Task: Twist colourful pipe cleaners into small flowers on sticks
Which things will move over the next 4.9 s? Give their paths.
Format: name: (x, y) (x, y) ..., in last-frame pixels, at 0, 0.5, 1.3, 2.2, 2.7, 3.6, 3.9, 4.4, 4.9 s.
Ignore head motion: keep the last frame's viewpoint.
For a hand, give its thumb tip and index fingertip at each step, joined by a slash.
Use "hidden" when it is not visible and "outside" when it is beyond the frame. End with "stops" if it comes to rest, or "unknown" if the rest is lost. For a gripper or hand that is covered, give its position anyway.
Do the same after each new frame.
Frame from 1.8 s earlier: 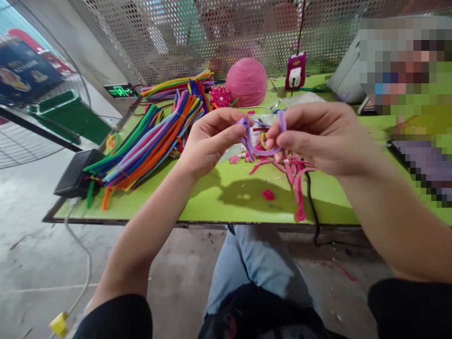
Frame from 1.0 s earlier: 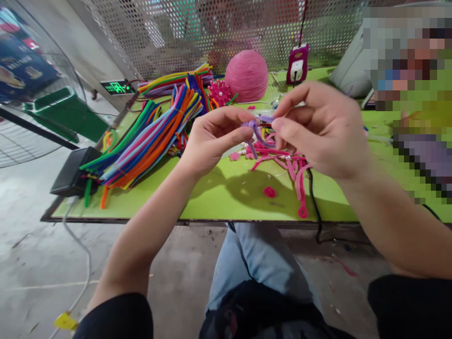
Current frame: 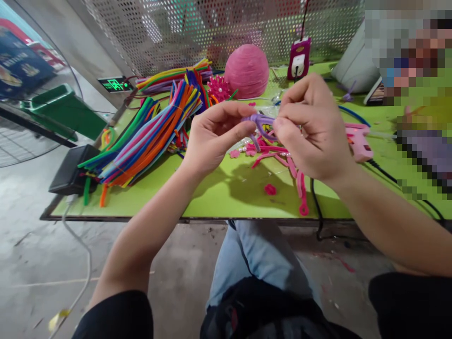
knotted light purple pipe cleaner: (261, 127) (265, 126) (266, 126) (252, 124) (251, 128) (259, 117) (258, 128) (247, 137) (254, 130)
left hand: (253, 135)/(253, 115) (270, 140)/(261, 120) (267, 137)/(257, 135) (221, 114)/(217, 107) (215, 104)/(211, 110) (224, 108)/(210, 104) (267, 147)/(269, 121) (262, 132)/(262, 133) (256, 128)/(247, 134)
right hand: (275, 117)/(285, 141) (247, 130)/(254, 127) (244, 134)/(257, 134) (250, 127)/(259, 143) (241, 133)/(260, 147) (255, 117)/(264, 135) (247, 117)/(272, 144) (248, 123)/(270, 145) (246, 127)/(272, 150)

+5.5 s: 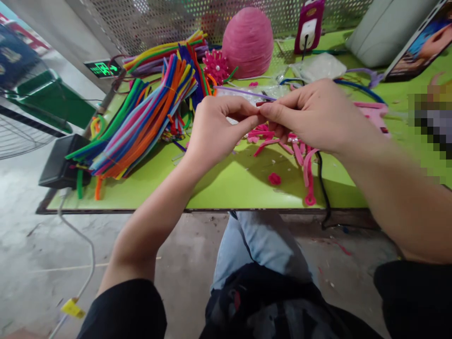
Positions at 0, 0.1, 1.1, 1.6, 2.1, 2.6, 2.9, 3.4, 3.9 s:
knotted light purple pipe cleaner: (258, 113) (258, 114) (252, 140) (255, 131) (258, 116) (260, 118) (261, 115) (261, 105) (255, 113)
left hand: (268, 112)/(260, 121) (265, 112)/(258, 121) (271, 112)/(261, 127) (271, 111)/(263, 119) (269, 102)/(263, 119) (267, 114)/(260, 128) (258, 118)/(256, 128) (261, 115)/(242, 133) (257, 111)/(250, 116)
right hand: (245, 106)/(271, 131) (247, 107)/(277, 131) (266, 101)/(291, 121) (263, 99)/(289, 123) (267, 113)/(260, 106) (265, 113)/(268, 116) (262, 115)/(270, 115) (244, 108)/(265, 122) (255, 117)/(261, 111)

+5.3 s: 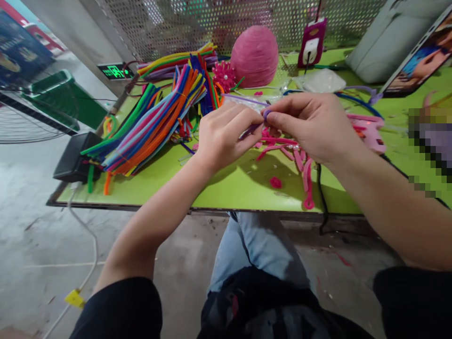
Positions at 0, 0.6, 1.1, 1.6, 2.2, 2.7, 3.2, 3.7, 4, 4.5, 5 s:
knotted light purple pipe cleaner: (266, 114) (264, 136) (267, 184) (264, 153) (270, 124) (271, 123) (277, 126) (275, 126) (270, 119) (272, 122) (270, 129)
left hand: (261, 123)/(258, 128) (272, 116)/(257, 118) (256, 173)/(258, 163) (257, 154)/(255, 157) (262, 134)/(268, 134) (280, 138)/(267, 124) (282, 137)/(274, 128) (274, 130)/(273, 126) (275, 123)/(270, 126) (290, 107)/(264, 134) (292, 98)/(260, 133)
right hand: (256, 119)/(262, 119) (261, 119)/(265, 116) (272, 132)/(276, 137) (258, 156)/(273, 164) (268, 131)/(278, 147) (277, 131)/(277, 147) (264, 129)/(273, 134) (269, 126)/(275, 129) (275, 125)/(277, 130) (265, 125)/(275, 127) (269, 120)/(269, 120)

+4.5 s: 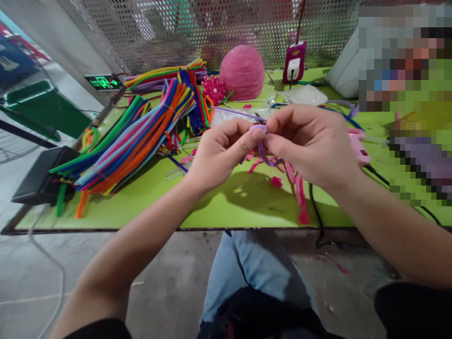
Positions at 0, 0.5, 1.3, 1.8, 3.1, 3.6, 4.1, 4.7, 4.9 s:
knotted light purple pipe cleaner: (260, 139) (259, 146) (252, 160) (256, 150) (261, 133) (252, 142) (254, 152) (262, 138) (260, 136)
left hand: (278, 125)/(254, 149) (279, 117)/(249, 148) (275, 118)/(240, 159) (269, 117)/(247, 145) (259, 136)/(257, 151) (263, 142)/(251, 144) (273, 148)/(242, 149) (270, 118)/(246, 144) (266, 127)/(254, 150)
right hand: (254, 141)/(264, 142) (258, 135)/(258, 135) (258, 149)/(251, 151) (247, 134)/(259, 140) (255, 140)/(264, 138) (264, 141)/(260, 148) (266, 150)/(255, 149) (278, 136)/(270, 148) (273, 139)/(267, 150)

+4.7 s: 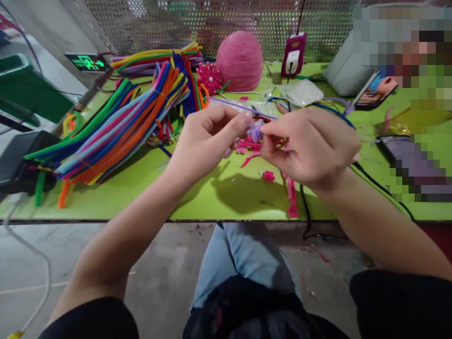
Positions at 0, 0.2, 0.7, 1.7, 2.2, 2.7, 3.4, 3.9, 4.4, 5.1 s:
knotted light purple pipe cleaner: (256, 131) (255, 129) (250, 116) (247, 125) (253, 127) (246, 121) (251, 121) (247, 123) (249, 129) (246, 120)
left hand: (265, 110)/(240, 137) (260, 120)/(248, 143) (271, 122)/(238, 139) (265, 158)/(237, 152) (257, 153)/(242, 157) (256, 146)/(236, 150) (257, 148)/(237, 150) (261, 149)/(237, 151) (262, 160)/(240, 158) (271, 126)/(241, 148)
right hand: (272, 130)/(263, 142) (267, 133)/(260, 144) (260, 124)/(257, 136) (253, 143)/(260, 151) (243, 146)/(258, 154) (258, 140)/(250, 143) (243, 135)/(261, 147) (258, 143)/(253, 147) (246, 151)/(264, 152) (260, 136)/(250, 140)

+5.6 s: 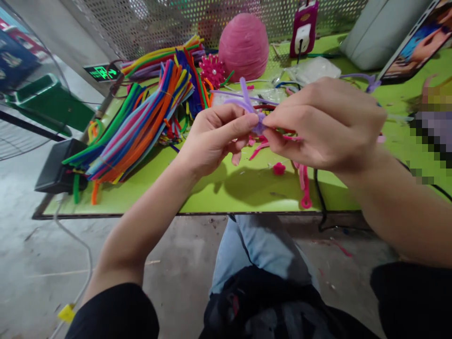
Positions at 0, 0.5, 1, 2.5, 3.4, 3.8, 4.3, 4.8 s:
knotted light purple pipe cleaner: (251, 111) (248, 106) (244, 111) (240, 110) (243, 117) (239, 103) (232, 111) (227, 111)
left hand: (258, 109)/(243, 133) (260, 109)/(255, 123) (275, 140)/(268, 119) (264, 115)/(250, 116) (280, 126)/(258, 132) (263, 104)/(247, 111) (266, 117)/(255, 117) (266, 110)/(251, 119)
right hand: (270, 128)/(265, 129) (273, 120)/(268, 132) (267, 115)/(267, 123) (263, 115)/(264, 123) (264, 118)/(268, 123) (266, 108)/(264, 117) (260, 124)/(263, 131) (258, 118)/(267, 126)

